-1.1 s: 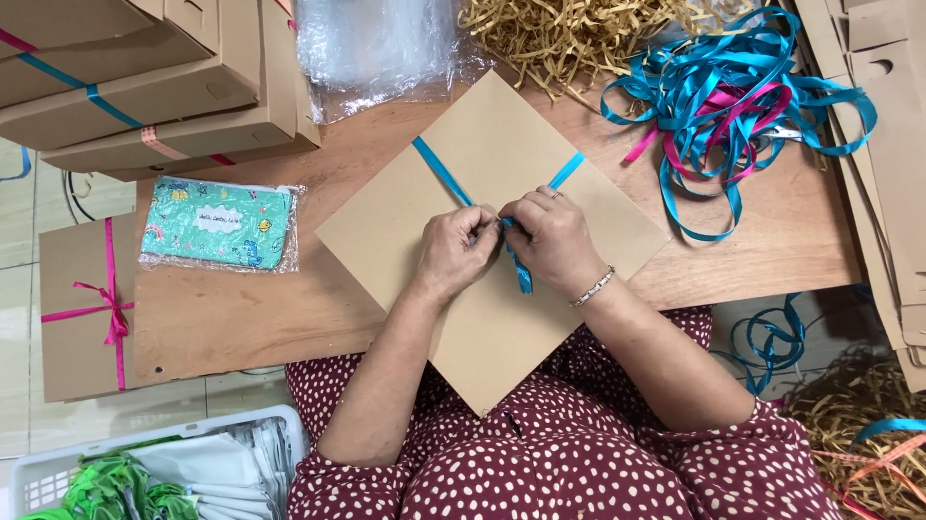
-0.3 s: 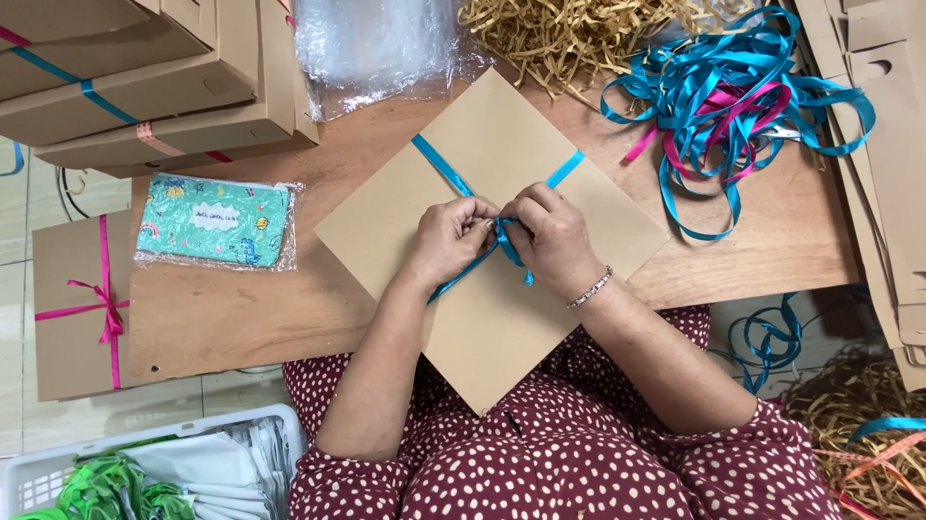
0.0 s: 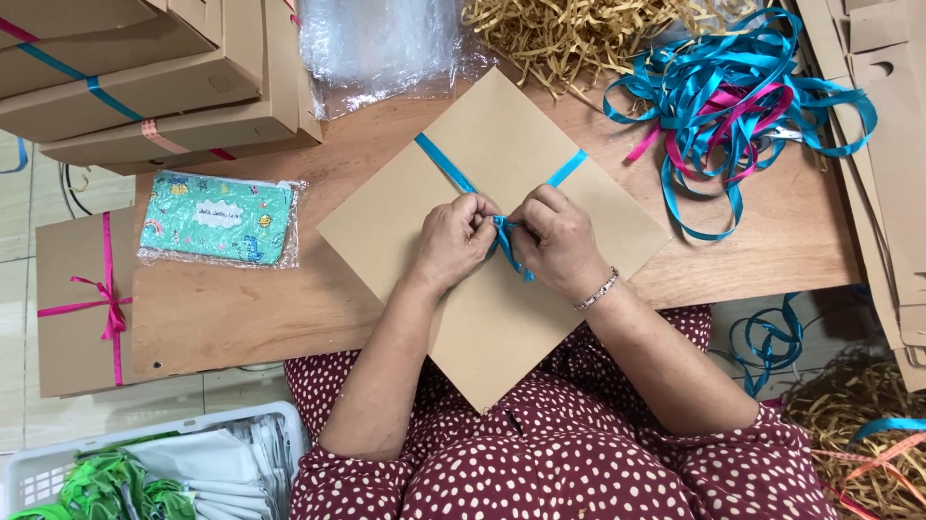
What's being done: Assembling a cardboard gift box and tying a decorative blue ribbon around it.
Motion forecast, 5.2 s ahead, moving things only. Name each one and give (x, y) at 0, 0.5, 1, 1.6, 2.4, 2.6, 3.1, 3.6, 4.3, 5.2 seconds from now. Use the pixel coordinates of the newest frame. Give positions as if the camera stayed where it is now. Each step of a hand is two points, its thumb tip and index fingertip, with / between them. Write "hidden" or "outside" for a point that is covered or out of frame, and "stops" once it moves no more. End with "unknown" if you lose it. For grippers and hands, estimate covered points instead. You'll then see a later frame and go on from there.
left hand: (489, 222)/(494, 218) (486, 214)/(486, 212) (494, 213)/(498, 206) (504, 217)/(512, 204) (505, 202)/(505, 187) (475, 214)/(474, 183) (532, 279)/(510, 265) (502, 262)/(500, 255) (474, 247)/(476, 242) (475, 225)/(479, 216)
right hand: (518, 220)/(515, 224) (535, 253)/(541, 262) (536, 254)/(543, 267) (525, 254)/(534, 259) (516, 270)/(530, 277) (531, 263)/(536, 268) (551, 237)/(546, 238) (531, 250)/(525, 246) (523, 252)/(521, 249) (506, 257)/(498, 234)

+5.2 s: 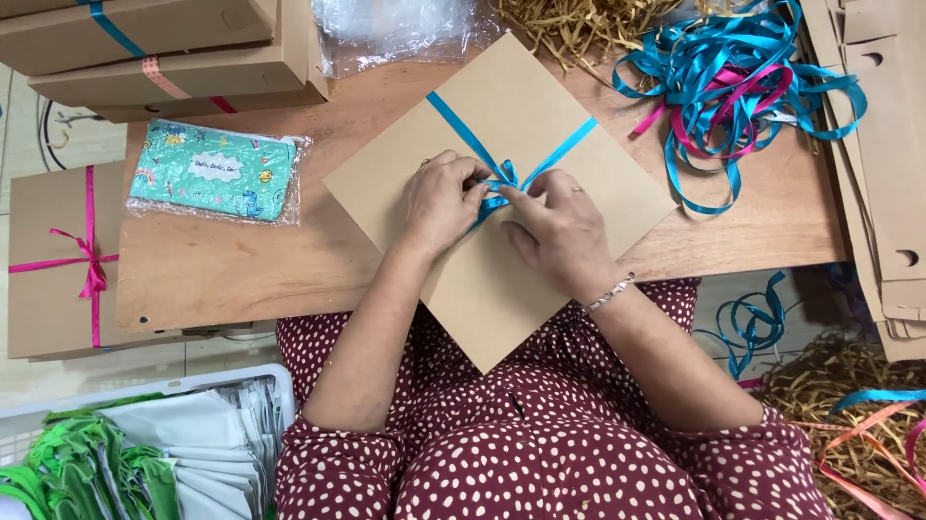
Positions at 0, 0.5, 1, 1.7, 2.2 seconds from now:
square cardboard gift box: (499, 201) (499, 201) (499, 201) (525, 208) (532, 219)
blue satin ribbon with bow: (511, 191) (514, 191) (517, 189) (537, 191) (546, 197)
left hand: (482, 188)/(486, 180) (483, 179)/(480, 173) (442, 156)/(440, 149) (374, 180)/(363, 214) (387, 221)/(391, 228)
right hand: (512, 218)/(507, 193) (536, 234)/(520, 219) (580, 237)/(577, 217) (582, 299)/(626, 260) (617, 295)/(633, 257)

